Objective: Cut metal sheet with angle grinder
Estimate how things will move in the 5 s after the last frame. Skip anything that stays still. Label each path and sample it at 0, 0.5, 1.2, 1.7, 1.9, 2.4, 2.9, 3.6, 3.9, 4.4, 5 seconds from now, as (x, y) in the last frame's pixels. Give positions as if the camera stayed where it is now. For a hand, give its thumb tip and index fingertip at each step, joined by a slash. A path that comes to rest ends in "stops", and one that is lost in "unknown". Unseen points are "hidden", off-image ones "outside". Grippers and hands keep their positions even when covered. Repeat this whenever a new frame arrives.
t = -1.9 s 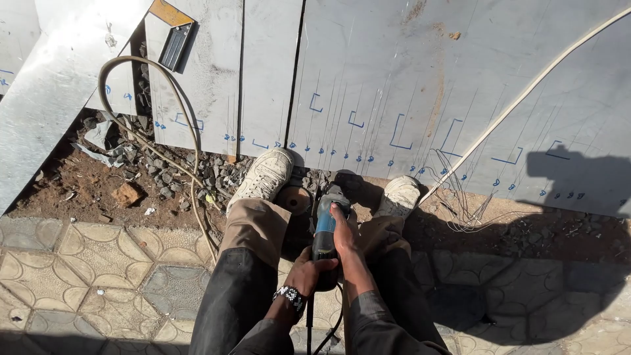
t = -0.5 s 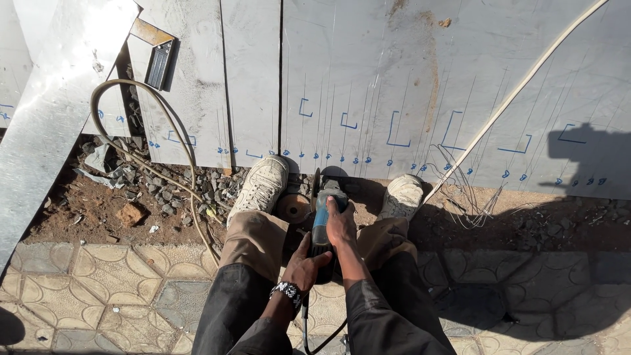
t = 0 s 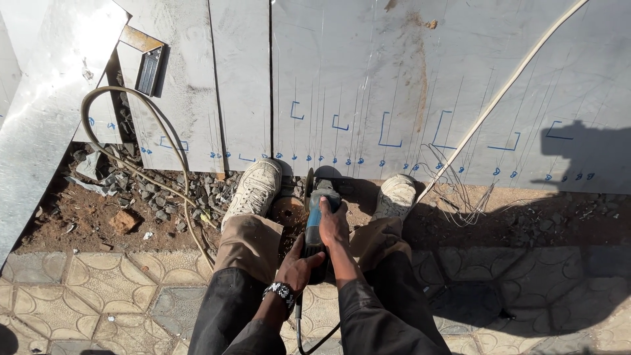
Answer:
blue and grey angle grinder: (317, 214) (318, 218) (318, 217) (317, 214) (318, 212) (320, 207) (326, 202) (327, 197) (328, 200) (329, 195) (330, 191)
left hand: (322, 254)/(305, 231) (324, 261)/(306, 238) (325, 259)/(307, 236) (323, 255)/(304, 234) (323, 254)/(309, 230) (330, 258)/(313, 217) (333, 256)/(317, 213) (333, 252)/(318, 209) (335, 255)/(320, 212) (335, 242)/(321, 205) (336, 247)/(320, 203)
right hand: (326, 197)/(340, 202) (325, 203)/(338, 205) (327, 201)/(344, 203) (326, 199)/(344, 202) (326, 195)/(344, 200) (325, 194)/(343, 198) (330, 190)/(344, 194) (331, 188)/(346, 192) (330, 190)/(345, 195) (334, 186)/(351, 189) (332, 182)/(348, 185)

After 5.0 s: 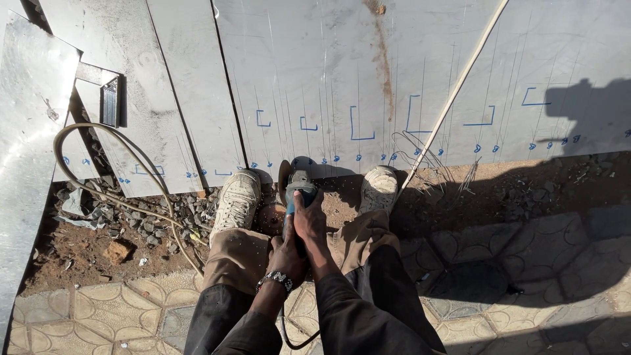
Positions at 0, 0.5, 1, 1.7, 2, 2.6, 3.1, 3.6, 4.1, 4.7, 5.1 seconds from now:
blue and grey angle grinder: (296, 201) (296, 197) (296, 195) (294, 190) (293, 184) (294, 185) (294, 179) (285, 193) (283, 188) (293, 174) (294, 168)
left hand: (306, 257)/(286, 215) (305, 254)/(286, 212) (306, 252)/(286, 210) (307, 241)/(285, 205) (302, 244)/(284, 201) (303, 245)/(285, 204) (303, 241)/(284, 198) (294, 256)/(272, 213) (290, 247)/(268, 206) (301, 234)/(281, 194) (303, 230)/(283, 188)
right hand: (296, 192)/(316, 191) (296, 188)/(318, 187) (296, 188)/(318, 187) (295, 183)/(318, 182) (293, 179)/(315, 177) (294, 179)/(316, 178) (292, 173)/(315, 171) (283, 184)/(309, 187) (285, 178)/(307, 183) (293, 165)/(313, 169) (294, 161)/(316, 163)

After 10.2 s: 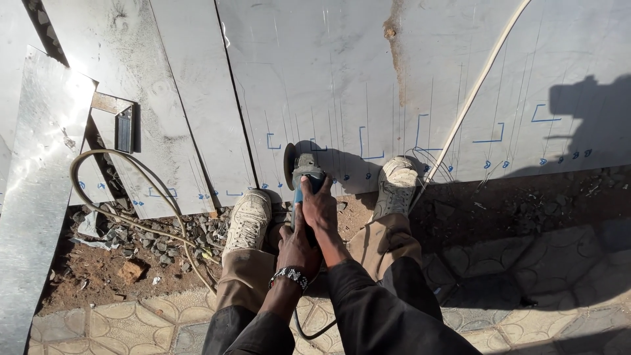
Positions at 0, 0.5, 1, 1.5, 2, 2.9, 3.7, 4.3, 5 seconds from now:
blue and grey angle grinder: (306, 183) (303, 177) (301, 167) (300, 168) (300, 159) (311, 166) (301, 163) (298, 147) (297, 145)
left hand: (315, 248)/(296, 206) (316, 240)/(292, 200) (313, 234)/(290, 191) (315, 233)/(289, 191) (315, 224)/(288, 184) (337, 227)/(299, 196) (314, 223)/(289, 176) (309, 216)/(283, 163) (308, 212)/(283, 161)
right hand: (301, 178)/(324, 176) (299, 172)/(323, 169) (299, 163)/(324, 158) (296, 164)/(323, 161) (297, 155)/(323, 152) (309, 155)/(329, 156) (303, 157)/(327, 157) (298, 144)/(324, 145) (296, 139)/(323, 140)

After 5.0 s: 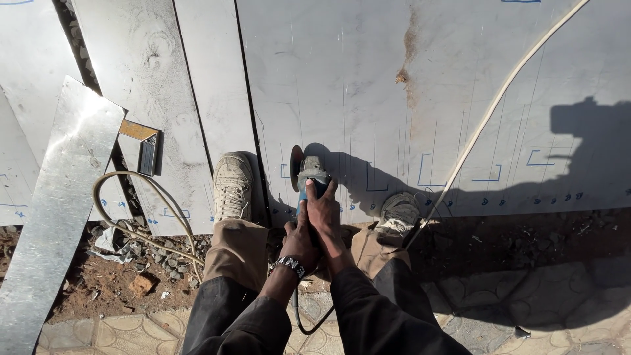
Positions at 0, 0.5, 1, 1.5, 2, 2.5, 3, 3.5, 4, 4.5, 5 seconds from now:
blue and grey angle grinder: (311, 186) (311, 184) (312, 183) (309, 174) (312, 176) (309, 165) (312, 171) (309, 164) (309, 155) stops
left hand: (318, 251)/(298, 202) (319, 247)/(298, 200) (318, 245)/(300, 200) (315, 237)/(298, 190) (319, 236)/(299, 191) (310, 229)/(296, 186) (314, 230)/(298, 186) (312, 223)/(297, 179) (311, 215)/(297, 171) stops
right hand: (310, 180)/(332, 179) (312, 179)/(334, 179) (309, 180)/(334, 176) (308, 171)/(333, 170) (310, 169)/(335, 168) (308, 160)/(334, 159) (311, 168)/(336, 166) (309, 159)/(333, 160) (308, 151)/(333, 151) stops

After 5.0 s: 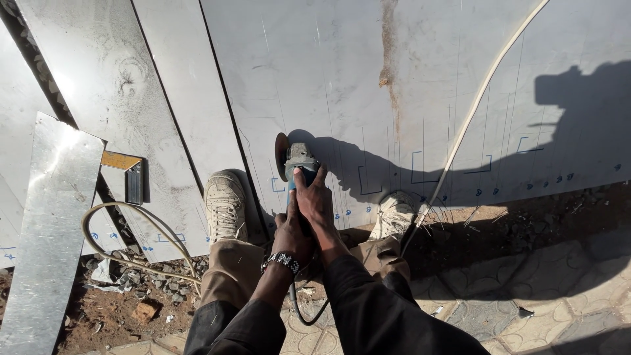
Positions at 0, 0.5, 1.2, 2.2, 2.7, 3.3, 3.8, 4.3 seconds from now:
blue and grey angle grinder: (300, 174) (298, 165) (297, 164) (294, 158) (295, 154) (293, 148) (293, 149) (288, 135)
left hand: (307, 237)/(290, 191) (304, 231)/(286, 185) (302, 226)/(287, 184) (301, 222)/(285, 179) (301, 217)/(285, 174) (300, 212)/(284, 167) (300, 208)/(282, 167) (295, 199)/(276, 153)
right hand: (297, 170)/(323, 165) (294, 163)/(321, 157) (295, 161)/(322, 155) (292, 155)/(319, 151) (292, 150)/(319, 147) (289, 143)/(317, 141) (292, 146)/(319, 142) (284, 131)/(314, 128)

